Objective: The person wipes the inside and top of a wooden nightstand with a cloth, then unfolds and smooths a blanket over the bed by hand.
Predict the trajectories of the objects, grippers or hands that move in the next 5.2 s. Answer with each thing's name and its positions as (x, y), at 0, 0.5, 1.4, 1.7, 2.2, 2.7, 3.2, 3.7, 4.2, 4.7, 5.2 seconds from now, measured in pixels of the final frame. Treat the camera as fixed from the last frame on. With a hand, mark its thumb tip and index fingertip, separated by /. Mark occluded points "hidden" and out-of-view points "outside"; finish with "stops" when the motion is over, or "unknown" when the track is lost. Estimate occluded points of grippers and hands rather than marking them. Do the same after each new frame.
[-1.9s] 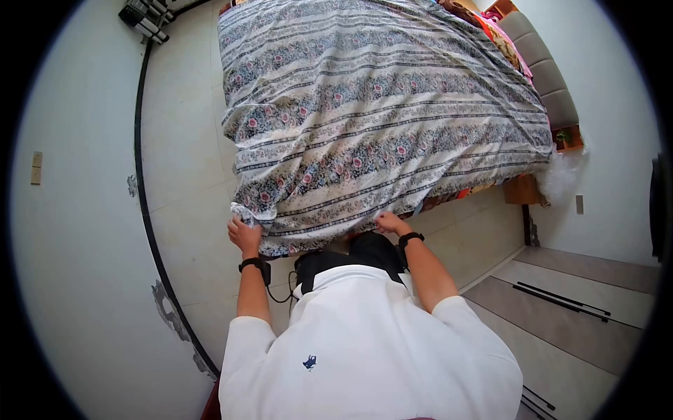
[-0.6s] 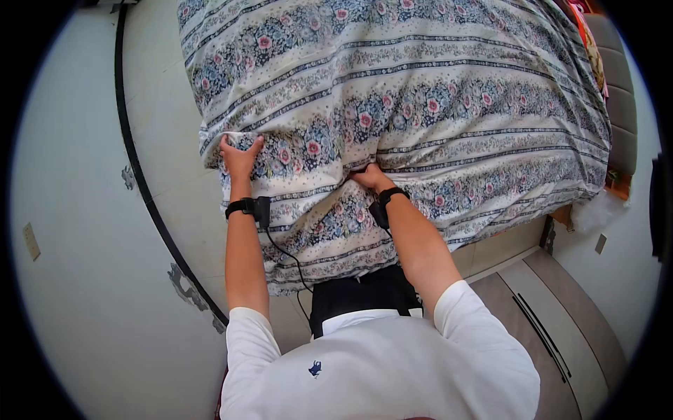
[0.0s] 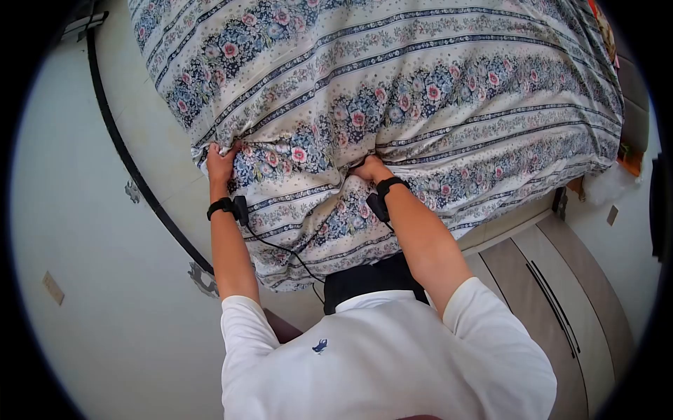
floral striped bed sheet: (384, 84) (375, 89) (388, 106) (387, 118) (425, 101) (479, 103) (480, 83) (480, 80) (502, 82) (521, 78) (507, 88)
left hand: (240, 140)/(224, 146) (191, 142)/(169, 139) (279, 226)/(255, 221) (257, 240)/(252, 235) (310, 262)/(300, 259) (446, 246)/(446, 233) (452, 222)/(446, 228) (441, 227)/(436, 227) (517, 204)/(517, 186) (518, 188)/(514, 187) (491, 205)/(488, 205)
right hand: (346, 171)/(360, 162) (345, 167)/(360, 162) (353, 213)/(353, 207) (335, 273)/(333, 261) (463, 255)/(465, 250) (509, 220)/(516, 206) (494, 211)/(505, 195) (505, 202)/(518, 180) (526, 181)/(530, 160) (561, 187)/(563, 172) (552, 177)/(548, 177)

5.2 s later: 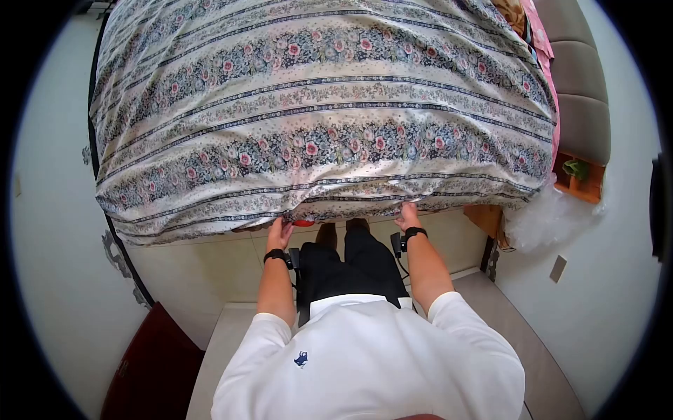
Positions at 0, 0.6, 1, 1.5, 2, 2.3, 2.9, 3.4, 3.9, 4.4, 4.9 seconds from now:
floral striped bed sheet: (321, 84) (303, 89) (315, 76) (313, 89) (304, 88) (316, 78) (378, 86) (438, 98) (431, 88) (460, 95) (509, 115)
left hand: (279, 213)/(282, 214) (266, 233)/(266, 235) (255, 222)/(258, 225) (266, 211)/(266, 216) (317, 204)/(307, 180) (314, 203)/(300, 178) (317, 214)/(298, 197) (448, 187)/(444, 164) (425, 180)/(416, 164) (439, 166)/(428, 161) (533, 197)/(519, 170)
right hand: (404, 195)/(402, 198) (422, 197)/(427, 191) (429, 236)/(431, 237) (374, 198)/(378, 198) (331, 207)/(320, 184) (378, 208)/(385, 183) (386, 186)/(381, 167) (484, 170)/(493, 155) (525, 184)/(530, 185) (537, 172)/(546, 173) (560, 181)/(563, 183)

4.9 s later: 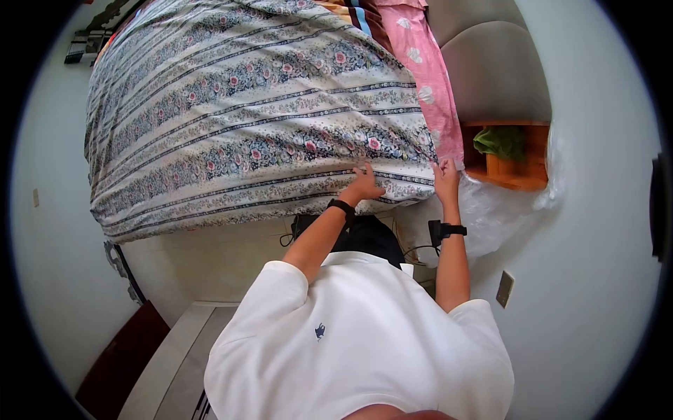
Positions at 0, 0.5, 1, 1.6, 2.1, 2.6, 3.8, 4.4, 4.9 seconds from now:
floral striped bed sheet: (252, 110) (247, 100) (235, 98) (211, 90) (192, 73) (203, 31) (165, 70) (166, 68) (176, 40)
brown and gold patterned blanket: (352, 15) (352, 15) (352, 15) (352, 15) (352, 15) outside (283, 27) stops
left hand: (386, 193)/(365, 162) (364, 170)/(360, 153) (350, 116)/(342, 104) (310, 112)/(297, 82) (280, 129)/(267, 110) (287, 2)/outside (200, 63)/(188, 64) (199, 55)/(190, 62) (211, 17)/(198, 11)
right hand: (433, 164)/(440, 167) (425, 131)/(435, 122) (366, 140)/(363, 119) (350, 124)/(355, 124) (370, 33)/(380, 41) (362, 46)/(385, 49) (370, 53)/(384, 55) stops

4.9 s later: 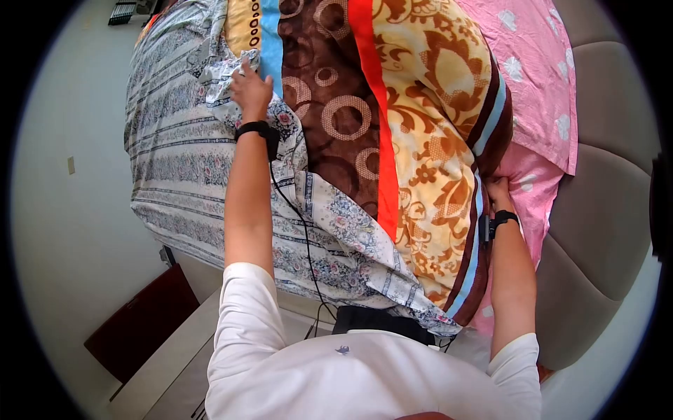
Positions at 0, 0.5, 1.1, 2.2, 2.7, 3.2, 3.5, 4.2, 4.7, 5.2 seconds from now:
floral striped bed sheet: (205, 184) (202, 140) (450, 42) (491, 31) (491, 31) (491, 31) (491, 31) (491, 31) (491, 31) (322, 22)
brown and gold patterned blanket: (384, 115) (384, 115) (384, 115) (422, 90) (423, 56) (398, 70) (403, 69) (439, 42) (411, 47) (411, 47)
left hand: (267, 74)/(244, 59) (251, 96)/(248, 95) outside (456, 32)/(429, 2) outside (332, 45)/(360, 5) (394, 25)/(395, 23) unknown
right hand: (484, 175)/(490, 177) (480, 175)/(496, 176) (479, 174)/(500, 176) (477, 177)/(501, 177) (480, 167)/(489, 175) (480, 168)/(496, 171) (480, 170)/(496, 173) (483, 167)/(496, 164) (480, 167)/(491, 170) (480, 167)/(491, 170)

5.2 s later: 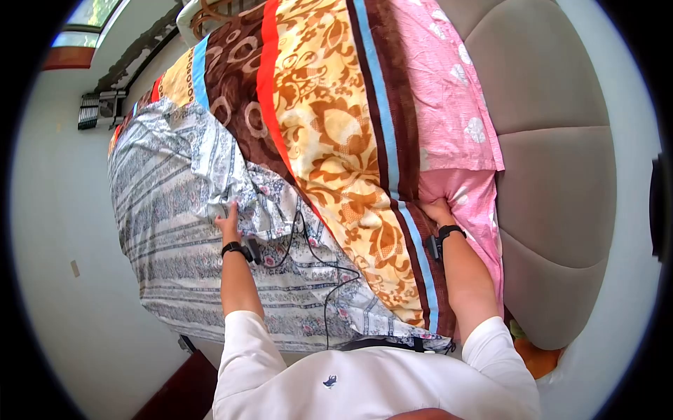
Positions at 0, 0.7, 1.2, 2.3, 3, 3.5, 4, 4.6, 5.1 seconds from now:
floral striped bed sheet: (200, 226) (240, 238) (290, 209) (276, 310) (273, 328) (272, 307) (249, 333) (260, 304) (237, 302)
left hand: (229, 200)/(223, 212) (239, 195)/(235, 200) (459, 68)/(461, 27) (374, 351)/(375, 338) (310, 356)/(307, 351) (306, 349)/(320, 343) (278, 354)/(271, 354) (337, 354)/(323, 341) (255, 346)/(264, 342)
right hand: (413, 200)/(429, 195) (412, 201)/(439, 196) (413, 200)/(436, 196) (402, 308)/(410, 300) (379, 354)/(380, 346) (375, 343)/(377, 334) (343, 353)/(337, 343) (404, 345)/(405, 331) (359, 346)/(368, 333)

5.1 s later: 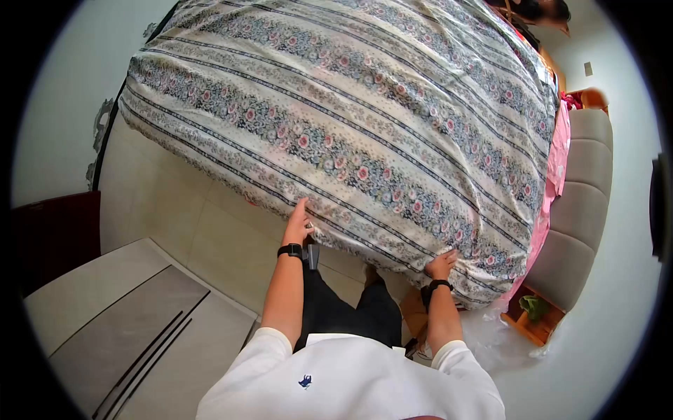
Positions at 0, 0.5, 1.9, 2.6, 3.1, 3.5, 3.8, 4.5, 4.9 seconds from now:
floral striped bed sheet: (373, 121) (323, 101) (302, 82) (223, 68) (223, 64) (210, 39) (189, 39) (165, 41) (177, 37)
left hand: (308, 193)/(302, 201) (239, 175)/(231, 189) (213, 171)/(213, 179) (152, 155)/(149, 160) (141, 142)/(143, 146) (141, 115)/(142, 121) (133, 103)/(132, 109) (120, 122)/(116, 125) (120, 96)/(120, 89)
right hand: (430, 262)/(454, 247) (303, 216)/(330, 193) (264, 200)/(263, 193) (203, 142)/(209, 137) (184, 130)/(189, 130) (169, 124)/(175, 123) (144, 110)/(152, 100) (136, 114)/(139, 112) (137, 114)/(139, 114)

